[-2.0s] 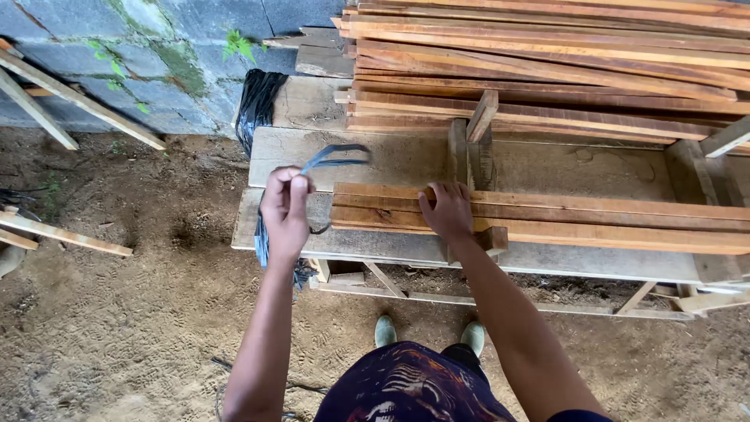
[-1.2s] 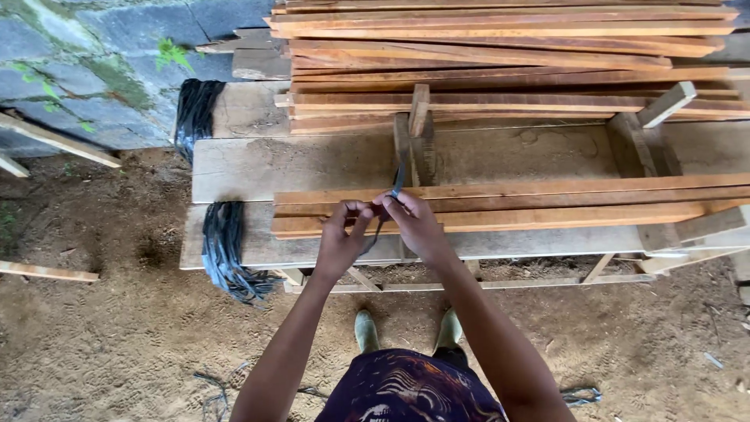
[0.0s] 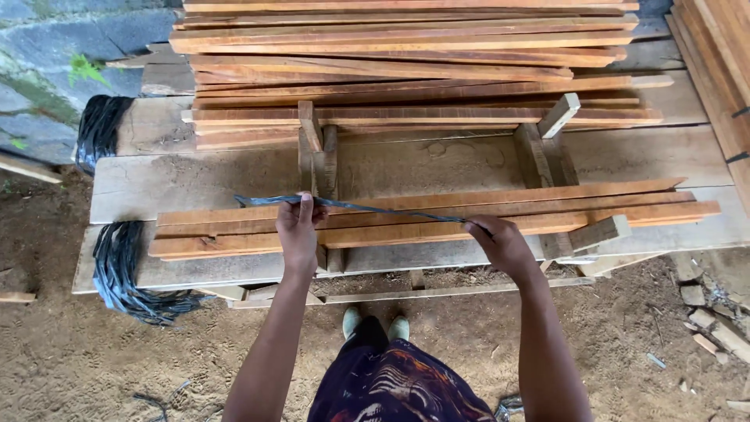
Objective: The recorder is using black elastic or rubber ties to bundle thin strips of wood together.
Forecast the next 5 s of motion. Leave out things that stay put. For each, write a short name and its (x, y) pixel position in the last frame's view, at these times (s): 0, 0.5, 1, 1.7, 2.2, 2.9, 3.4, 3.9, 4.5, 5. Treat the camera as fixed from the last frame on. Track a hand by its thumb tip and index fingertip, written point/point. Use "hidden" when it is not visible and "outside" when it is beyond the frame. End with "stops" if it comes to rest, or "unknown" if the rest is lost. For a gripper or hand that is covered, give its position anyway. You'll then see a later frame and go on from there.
black plastic tie strip: (375, 210) (397, 213) (411, 210) (453, 209) (432, 193) (434, 195) (379, 198) (369, 199) (362, 203) (369, 198)
left hand: (306, 196)/(308, 198) (350, 201)/(348, 198) (360, 195)/(360, 198) (381, 205)/(370, 198) (392, 261)/(394, 253) (391, 251)/(389, 249) (374, 270)/(378, 265) (357, 266)/(367, 258) (354, 270)/(361, 252) (365, 255)/(373, 233)
right hand: (469, 227)/(462, 225) (432, 215)/(433, 200) (377, 208)/(376, 200) (406, 200)/(410, 199) (381, 192)/(381, 191) (384, 195)/(385, 197) (378, 195)/(381, 196) (367, 202)/(367, 196) (365, 190)/(359, 188) (365, 190)/(359, 183)

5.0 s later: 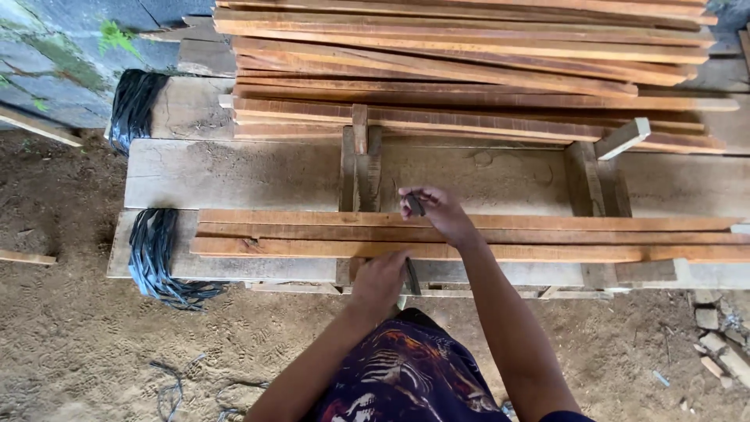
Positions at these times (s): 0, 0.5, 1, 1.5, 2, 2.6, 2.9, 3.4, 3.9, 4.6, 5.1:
black plastic tie strip: (410, 209) (403, 214) (394, 224) (394, 224) (391, 224) (394, 230) (396, 231) (386, 238) (393, 230) (395, 226) (389, 225)
left hand: (401, 265)/(412, 245) (402, 199)/(405, 188) (395, 198)/(398, 189) (399, 203)/(402, 197) (393, 195)/(391, 192) (404, 199)/(401, 193) (399, 204)/(391, 200) (386, 197)/(387, 211) (386, 191)/(388, 185) (392, 194)/(395, 201) (394, 194)/(396, 204)
right hand: (408, 201)/(401, 192) (415, 168)/(409, 178) (415, 170)/(405, 166) (410, 167)/(401, 163) (413, 184)/(409, 182) (407, 188)/(403, 195) (413, 190)/(409, 192) (400, 196)/(394, 193) (404, 201)/(396, 194) (394, 180)/(407, 192) (397, 196)/(395, 186)

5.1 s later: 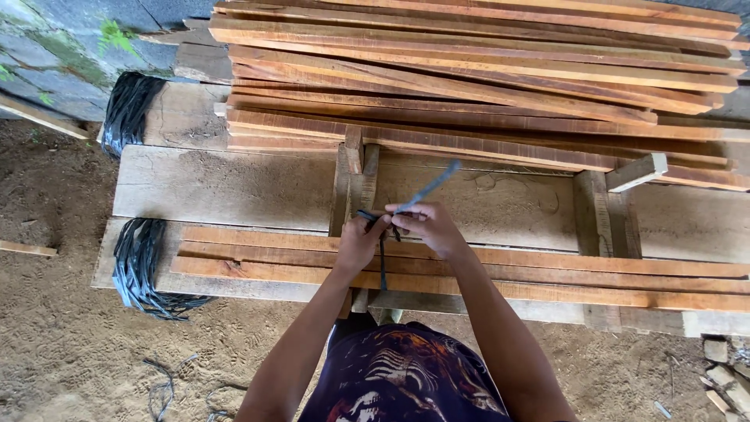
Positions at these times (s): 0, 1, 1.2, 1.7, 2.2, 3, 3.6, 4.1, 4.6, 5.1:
black plastic tie strip: (382, 249) (388, 249) (387, 250) (392, 245) (390, 252) (393, 247) (391, 244) (403, 247) (407, 239) (388, 245)
left hand: (389, 217)/(391, 226) (374, 237)/(363, 246) (379, 229)/(377, 233) (375, 239)/(370, 245) (384, 209)/(396, 216) (387, 234)/(391, 253) (379, 226)/(380, 238) (393, 240)/(393, 258) (404, 208)/(407, 229) (364, 225)/(374, 242)
right hand: (392, 220)/(391, 207) (402, 212)/(409, 219) (401, 218)/(405, 224) (408, 205)/(412, 208) (402, 193)/(394, 205) (411, 190)/(406, 200) (395, 193)/(393, 206) (391, 206)/(401, 217) (421, 186)/(425, 197) (391, 214)/(389, 209)

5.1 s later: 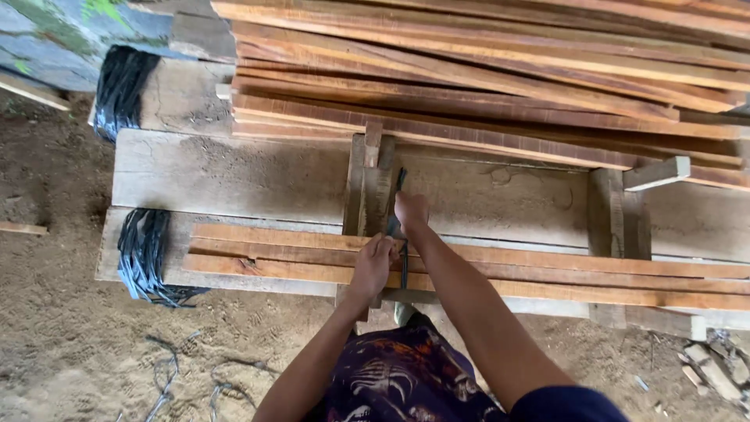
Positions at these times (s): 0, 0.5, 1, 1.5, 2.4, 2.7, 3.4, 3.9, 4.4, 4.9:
black plastic tie strip: (404, 250) (404, 253) (406, 262) (414, 270) (404, 268) (407, 275) (408, 265) (411, 252) (408, 264) (400, 266)
bundle of thin wood strips: (484, 270) (484, 270) (484, 270) (484, 270) (484, 270) (484, 270) (484, 270) (471, 277) (483, 290) (483, 290)
left hand: (387, 236)/(397, 254) (395, 242)/(398, 265) (412, 244)/(403, 249) (399, 254)/(403, 272) (400, 245)/(403, 268) (401, 267)/(405, 286) (392, 249)/(396, 268) (406, 243)/(416, 258) (403, 262)/(405, 278) (395, 252)/(393, 256)
right hand: (403, 214)/(400, 208) (399, 209)/(400, 219) (421, 196)/(426, 207) (409, 205)/(419, 210) (405, 206)/(402, 217) (408, 209)/(407, 224) (398, 211)/(397, 225) (404, 203)/(405, 215) (403, 209)/(406, 223) (427, 207)/(419, 222)

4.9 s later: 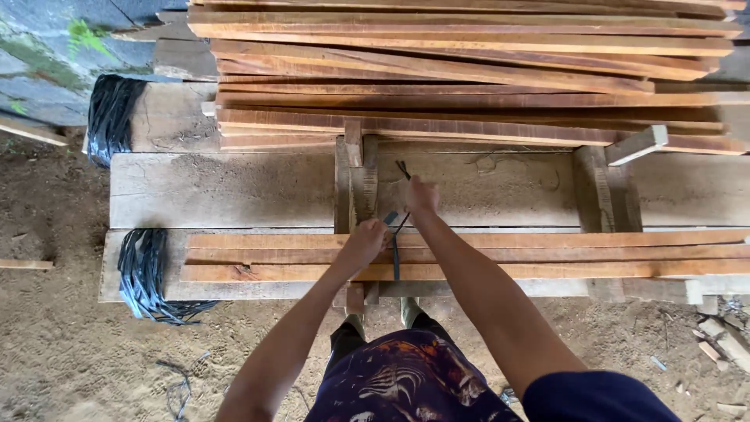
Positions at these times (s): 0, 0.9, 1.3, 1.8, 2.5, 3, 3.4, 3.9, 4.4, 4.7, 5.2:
left hand: (387, 226)/(387, 232) (382, 195)/(382, 210) (401, 214)/(397, 234) (398, 210)/(398, 229) (407, 228)/(399, 228) (398, 225)/(397, 223) (398, 230)/(395, 227) (396, 236)/(391, 228) (395, 234)/(389, 226) (390, 227)/(375, 224) (393, 227)/(380, 223)
right hand: (415, 180)/(410, 196) (407, 248)/(396, 227) (403, 250)/(395, 233) (422, 240)/(408, 224) (389, 206)/(388, 179) (398, 243)/(400, 226) (403, 237)/(400, 228) (400, 238)/(398, 227) (402, 233)/(398, 225) stops

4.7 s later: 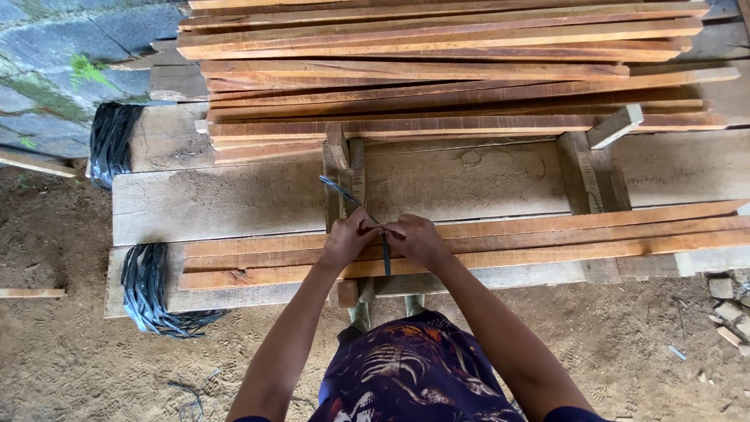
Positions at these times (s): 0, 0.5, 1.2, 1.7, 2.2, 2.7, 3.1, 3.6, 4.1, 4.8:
left hand: (378, 230)/(362, 228) (380, 230)/(366, 226) (388, 233)/(386, 228) (389, 233)/(386, 229) (384, 241)/(378, 239) (380, 224)/(379, 234) (388, 236)/(383, 245) (390, 236)/(379, 252) (398, 248)/(389, 260) (317, 232)/(313, 239)
right hand: (384, 232)/(383, 228) (389, 230)/(387, 229) (391, 226)/(399, 219) (391, 228)/(399, 221) (397, 225)/(400, 224) (394, 208)/(403, 220) (382, 201)/(400, 215) (386, 203)/(399, 216) (390, 210)/(396, 220) (409, 222)/(418, 226)

